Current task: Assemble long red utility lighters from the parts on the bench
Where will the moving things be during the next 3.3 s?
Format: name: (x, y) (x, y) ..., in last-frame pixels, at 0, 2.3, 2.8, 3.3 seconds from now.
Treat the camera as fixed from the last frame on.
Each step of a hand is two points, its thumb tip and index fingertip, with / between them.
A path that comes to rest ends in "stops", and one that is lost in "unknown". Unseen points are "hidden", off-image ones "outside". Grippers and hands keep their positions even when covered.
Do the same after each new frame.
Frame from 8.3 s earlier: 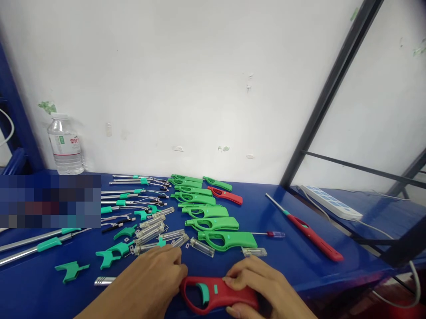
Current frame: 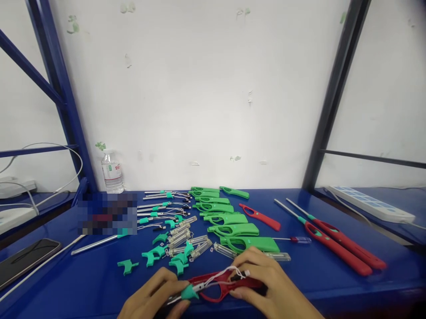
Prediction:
right hand: (229, 295)/(230, 289) (231, 282)/(226, 283) (232, 285)/(230, 289) (230, 286)/(230, 289)

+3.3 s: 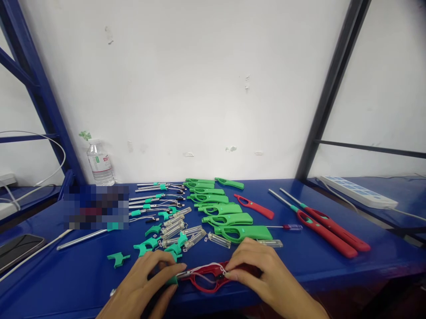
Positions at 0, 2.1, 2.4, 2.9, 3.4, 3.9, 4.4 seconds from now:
teal plastic trigger: (146, 246) (148, 244) (168, 254) (211, 272) (214, 272) stops

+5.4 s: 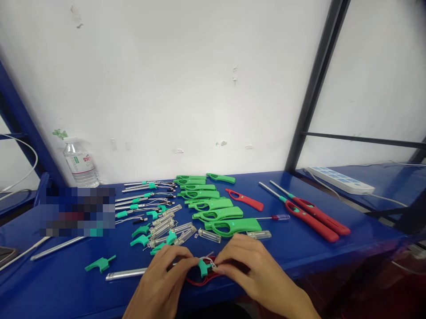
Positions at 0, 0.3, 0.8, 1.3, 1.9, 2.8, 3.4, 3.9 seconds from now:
left hand: (185, 265)/(198, 260) (191, 271)/(202, 261) (196, 273)/(201, 263) (213, 270)/(209, 252) (197, 273)/(199, 261) (193, 275)/(203, 261) (197, 270)/(205, 259) (189, 268)/(199, 257)

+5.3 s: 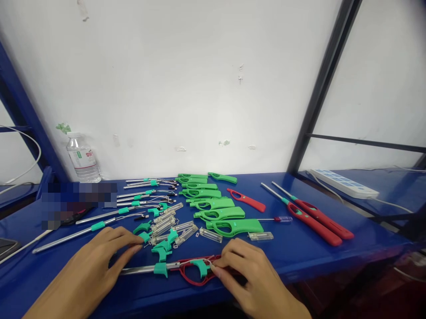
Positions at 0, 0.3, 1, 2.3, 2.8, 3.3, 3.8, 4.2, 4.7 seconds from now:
clear plastic fuel tank: (261, 236) (261, 236) (261, 236) (263, 243) (261, 231) (245, 243) (244, 252) (244, 257) (240, 262)
small metal valve clip: (197, 234) (197, 234) (197, 234) hidden (205, 237) (221, 241) (230, 257) (233, 260) (234, 264)
right hand: (216, 265)/(215, 275) (216, 265)/(215, 275) (219, 263)/(217, 277) (252, 238)/(257, 243) (253, 226)/(252, 235) (235, 247)/(234, 246) (232, 258)/(235, 256) (235, 260)/(242, 266) (240, 255)/(242, 273)

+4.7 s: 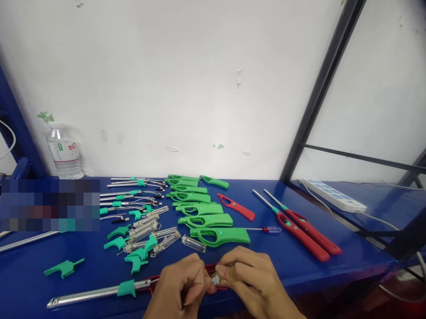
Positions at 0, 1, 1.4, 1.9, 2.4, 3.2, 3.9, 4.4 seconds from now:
clear plastic fuel tank: (220, 278) (211, 268) stops
left hand: (216, 268)/(184, 299) (183, 258)/(187, 274) (179, 246)/(183, 260) (181, 260)/(188, 276) (182, 264)/(189, 281) (184, 266)/(191, 285) (184, 259)/(187, 276) (186, 261)/(187, 280)
right hand: (221, 271)/(222, 291) (202, 273)/(198, 271) (201, 274)/(198, 271) (202, 273)/(199, 270) (203, 273)/(200, 270) (203, 278)/(200, 273) (205, 272)/(204, 270) (205, 273)/(203, 272)

